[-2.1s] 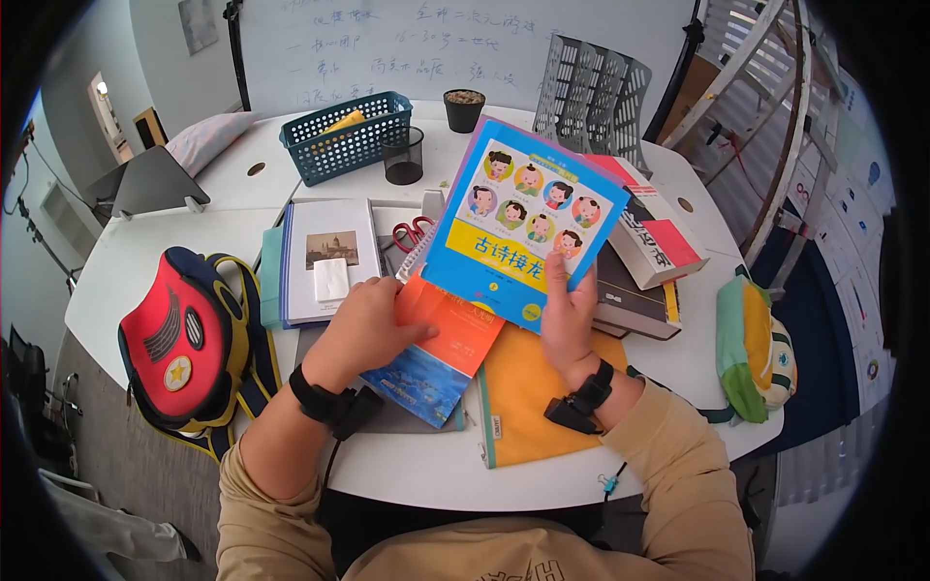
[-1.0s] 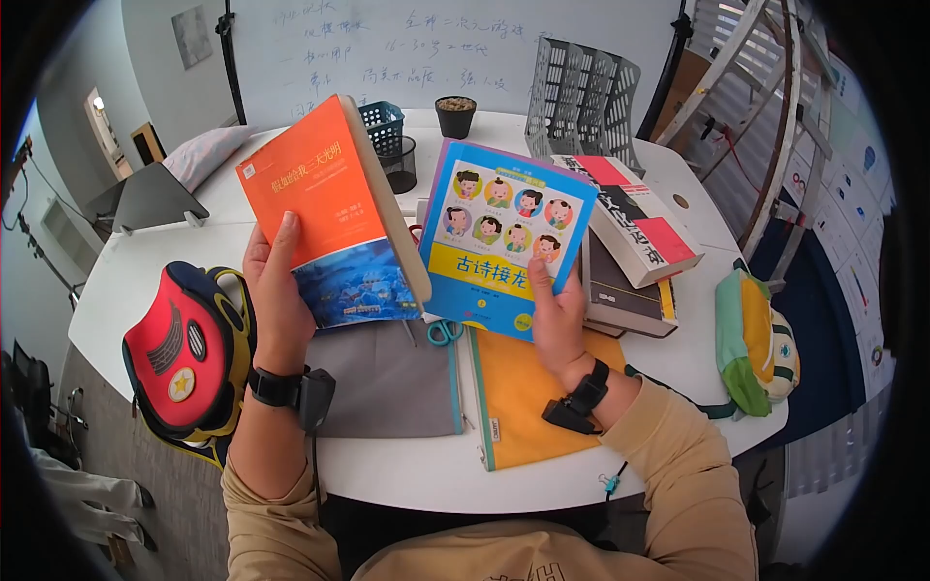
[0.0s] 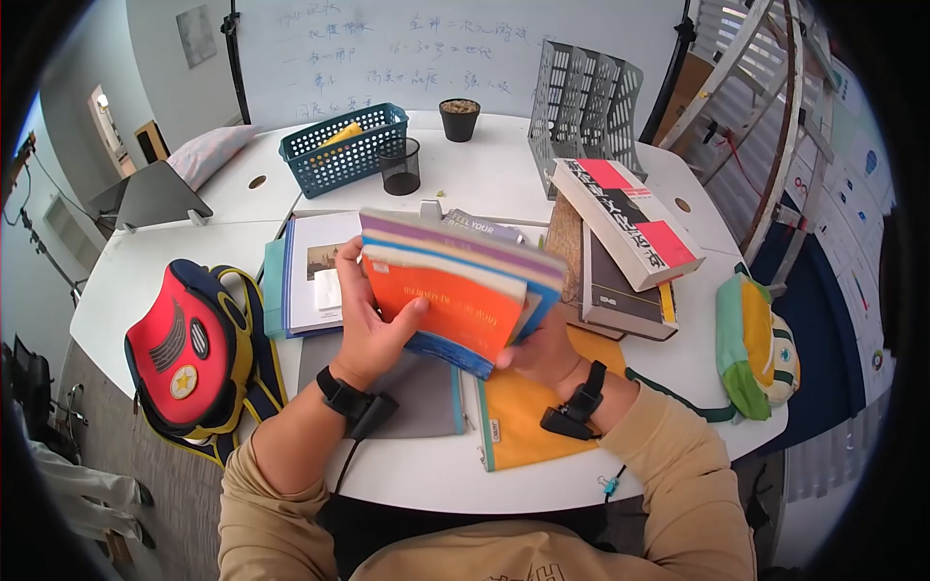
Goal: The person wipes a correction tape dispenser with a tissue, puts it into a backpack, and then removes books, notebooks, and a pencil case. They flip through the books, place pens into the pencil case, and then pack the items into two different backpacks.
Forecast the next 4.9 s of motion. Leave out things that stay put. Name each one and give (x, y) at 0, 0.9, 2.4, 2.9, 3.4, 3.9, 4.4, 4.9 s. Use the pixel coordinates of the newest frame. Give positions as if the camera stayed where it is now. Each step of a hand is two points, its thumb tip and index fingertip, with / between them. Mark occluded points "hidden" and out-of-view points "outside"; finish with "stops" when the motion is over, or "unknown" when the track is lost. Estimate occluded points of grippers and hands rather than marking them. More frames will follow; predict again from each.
blue children's book with a purple book behind it: (472, 276) (467, 302) (561, 247) (562, 250) (546, 264) (516, 258) (469, 274) (466, 273)
orange and blue paperback: (443, 312) (428, 319) (512, 235) (520, 233) (517, 252) (505, 270) (461, 285) (457, 280)
lavender spiral notebook: (480, 232) (480, 232) (432, 266) (389, 205) (450, 226) (432, 271) (433, 311) (432, 312)
left hand: (422, 294)/(382, 238) (434, 333)/(412, 277) (417, 269)/(403, 251) (334, 228)/(329, 218) (400, 267)/(395, 236) (428, 306)/(416, 253) (426, 320)/(416, 259) (434, 321)/(417, 265)
right hand: (487, 360)/(483, 283) (461, 364)/(464, 306) (521, 280)/(532, 256) (530, 271)/(535, 251) (515, 280)/(517, 259) (489, 313)/(498, 278) (469, 362)/(477, 284) (510, 323)/(500, 260)

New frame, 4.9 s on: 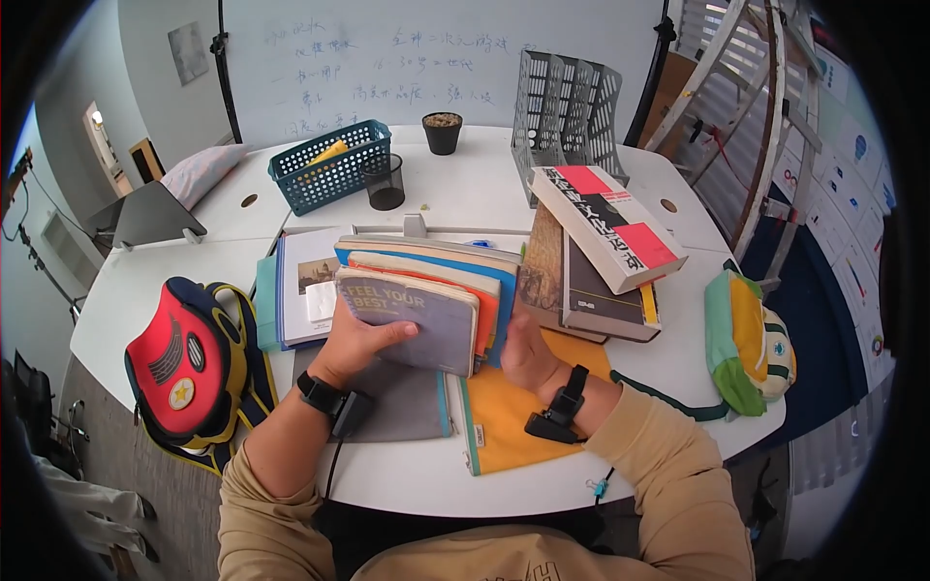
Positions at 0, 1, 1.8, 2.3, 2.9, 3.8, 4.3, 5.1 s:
blue children's book with a purple book behind it: (443, 283) (446, 270) (441, 234) (456, 249) (470, 253) (443, 264) (400, 290) (220, 347)
orange and blue paperback: (436, 290) (404, 264) (359, 240) (389, 257) (424, 276) (325, 314) stops
lavender spiral notebook: (410, 321) (399, 303) (400, 277) (417, 290) (374, 299) (318, 289) stops
left hand: (415, 330)/(398, 277) (403, 301)/(390, 271) (376, 273)/(378, 252) (395, 271)/(409, 275) (365, 272)/(366, 269) (244, 379)/(208, 306) (122, 367)/(116, 353) (194, 422)/(174, 387)
right hand: (485, 330)/(476, 270) (480, 334)/(480, 276) (456, 329)/(458, 284) (500, 294)/(473, 297) (502, 284)/(491, 282) (498, 286)/(485, 282) (468, 286)/(456, 274) (238, 317)/(245, 321)

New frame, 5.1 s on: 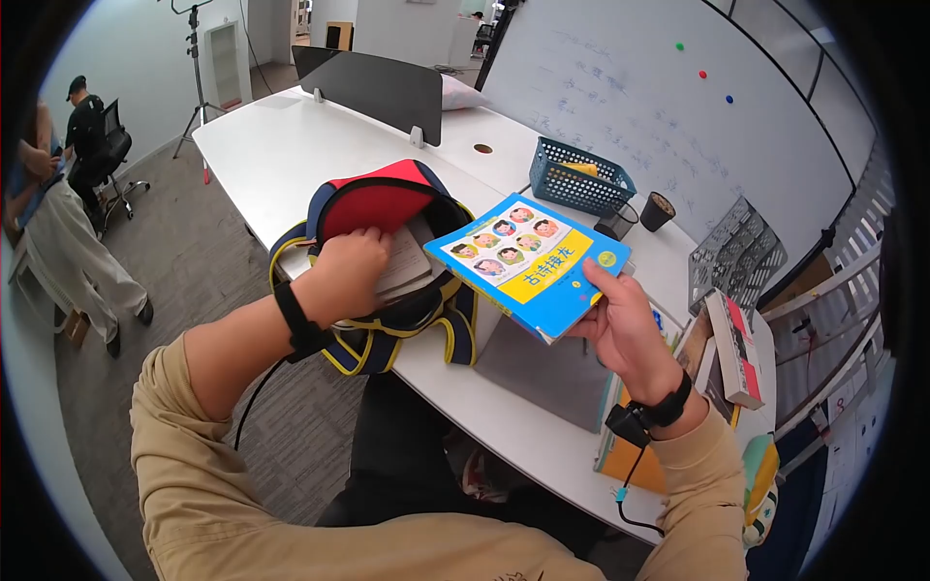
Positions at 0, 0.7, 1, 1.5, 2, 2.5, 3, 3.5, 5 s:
blue children's book with a purple book behind it: (529, 263) (523, 271) (510, 273) (437, 243) (396, 252) hidden hidden hidden (440, 238)
orange and blue paperback: (551, 289) (551, 289) (551, 289) (551, 289) (551, 289) (551, 289) (551, 289) (551, 289) (559, 243)
lavender spiral notebook: (554, 268) (554, 268) (554, 268) (554, 268) (554, 268) (554, 268) (554, 268) (554, 268) (567, 244)
red, navy and yellow backpack: (378, 250) (381, 248) (379, 242) (385, 235) (378, 235) (382, 229) (387, 227) (397, 225) (385, 228)
left hand: (373, 293)/(381, 250) (376, 274)/(375, 268) (384, 233)/(381, 226) (391, 209)/(384, 205) (389, 222)/(393, 204) (379, 240)/(398, 233) (387, 268)/(416, 231) (417, 275)/(449, 236) (387, 208)/(402, 185)
right hand: (590, 260)/(566, 261) (586, 264)/(561, 265) (570, 261)/(545, 264) (480, 226)/(459, 230) (404, 233)/(391, 231) (403, 267)/(401, 272) (396, 279)/(388, 272) (442, 307)/(439, 296) (595, 290)/(602, 265)

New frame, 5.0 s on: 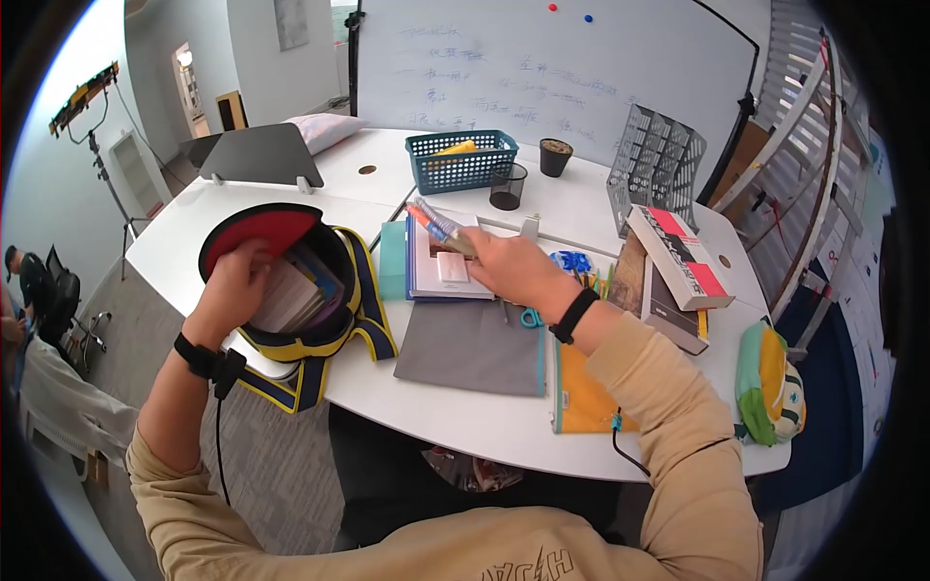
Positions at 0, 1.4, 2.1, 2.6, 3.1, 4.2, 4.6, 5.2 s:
lavender spiral notebook: (446, 229) (274, 313) hidden hidden hidden hidden hidden hidden
white folders with blue spines and a picture: (445, 261) (445, 261) (445, 261) (457, 254) (464, 251) (571, 220) (691, 104) (644, 159)
left hand: (262, 271)/(268, 246) (226, 267)/(221, 262) (294, 334)/(302, 315) (447, 282)/(408, 287) (444, 262)/(420, 266) (513, 238)/(512, 224) (505, 254)/(498, 239) (526, 278)/(526, 269)
right hand: (476, 264)/(473, 237) (282, 297)/(265, 294) (409, 269)/(406, 264) (518, 299)/(520, 288) (522, 297)/(520, 283) (612, 245)/(609, 244) (695, 135)/(702, 138) (641, 177)/(646, 177)

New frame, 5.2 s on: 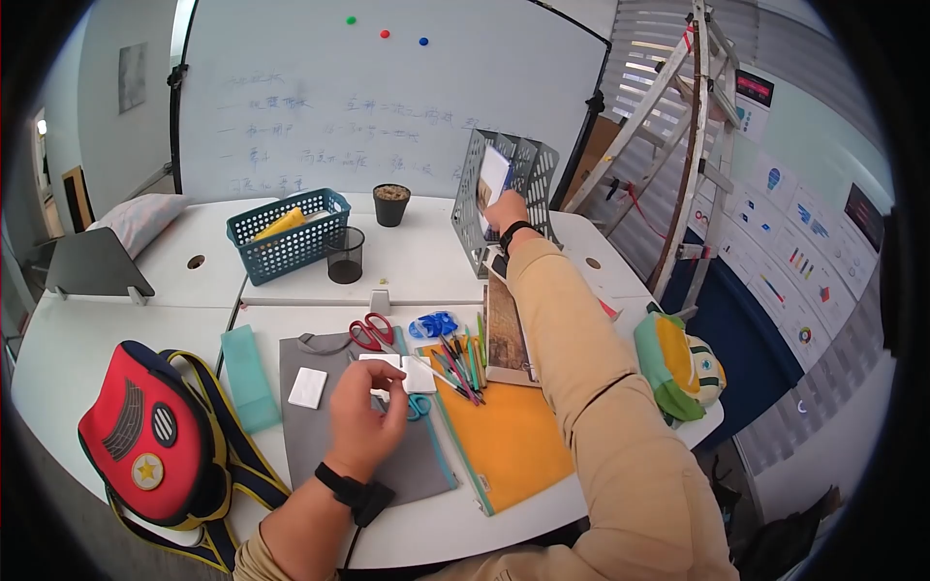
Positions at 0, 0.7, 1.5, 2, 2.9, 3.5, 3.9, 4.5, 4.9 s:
white, pink and black book: (604, 309) (604, 309) (596, 236) (628, 150) (432, 360) (431, 381) (428, 369) stops
dark Bloody Harvest book: (566, 348) (566, 348) (566, 348) (566, 348) (566, 348) (566, 348) (560, 329) (568, 319) (608, 299)
left hand: (395, 384)/(392, 377) (391, 382)/(390, 373) (392, 382)/(389, 375) (395, 381)/(392, 376) (419, 407)/(398, 337) (355, 389)/(395, 361) (398, 384)/(404, 351) (397, 376)/(402, 347) (397, 371)/(406, 351)
right hand: (492, 209)/(498, 208) (520, 210)/(538, 213) (597, 229)/(599, 234) (594, 184)/(610, 177) (438, 425)/(462, 385) (470, 428)/(451, 390) (584, 381)/(580, 312) (605, 364)/(603, 324) (680, 287)/(678, 261)

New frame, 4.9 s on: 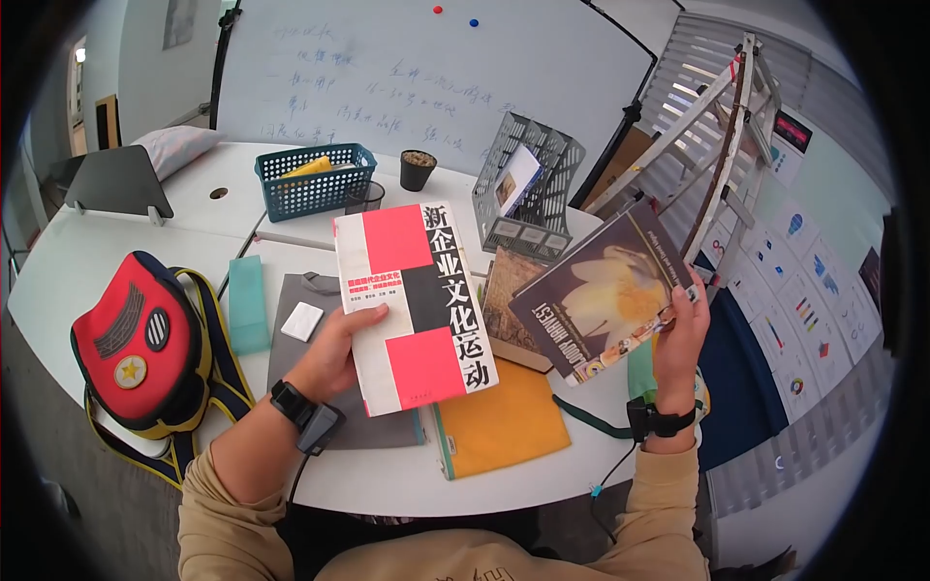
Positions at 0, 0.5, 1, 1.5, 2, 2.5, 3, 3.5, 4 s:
white, pink and black book: (414, 308) (421, 316) (392, 332) (406, 252) (442, 264) (444, 263) (455, 275) (468, 290) (469, 292)
dark Bloody Harvest book: (606, 293) (535, 205) (422, 277) (405, 309) (414, 345) (414, 346) (431, 358) (453, 373) (454, 377)
brown hardcover book: (513, 308) (513, 308) (513, 308) (513, 308) (525, 308) (548, 301) (590, 174) (560, 161) (547, 181)
left hand: (387, 309)/(401, 296) (395, 314)/(407, 299) (389, 314)/(391, 286) (378, 323)/(375, 283) (401, 353)/(394, 291) (405, 356)/(391, 296) (410, 372)/(399, 294) (414, 387)/(408, 302) (415, 388)/(409, 303)
right hand: (675, 289)/(678, 265) (599, 282)/(592, 267) (448, 362)/(481, 286) (475, 356)/(489, 353) (542, 318)/(558, 330) (572, 290)/(565, 299) (574, 194)/(597, 191) (537, 188)/(564, 190) (522, 214)/(542, 214)

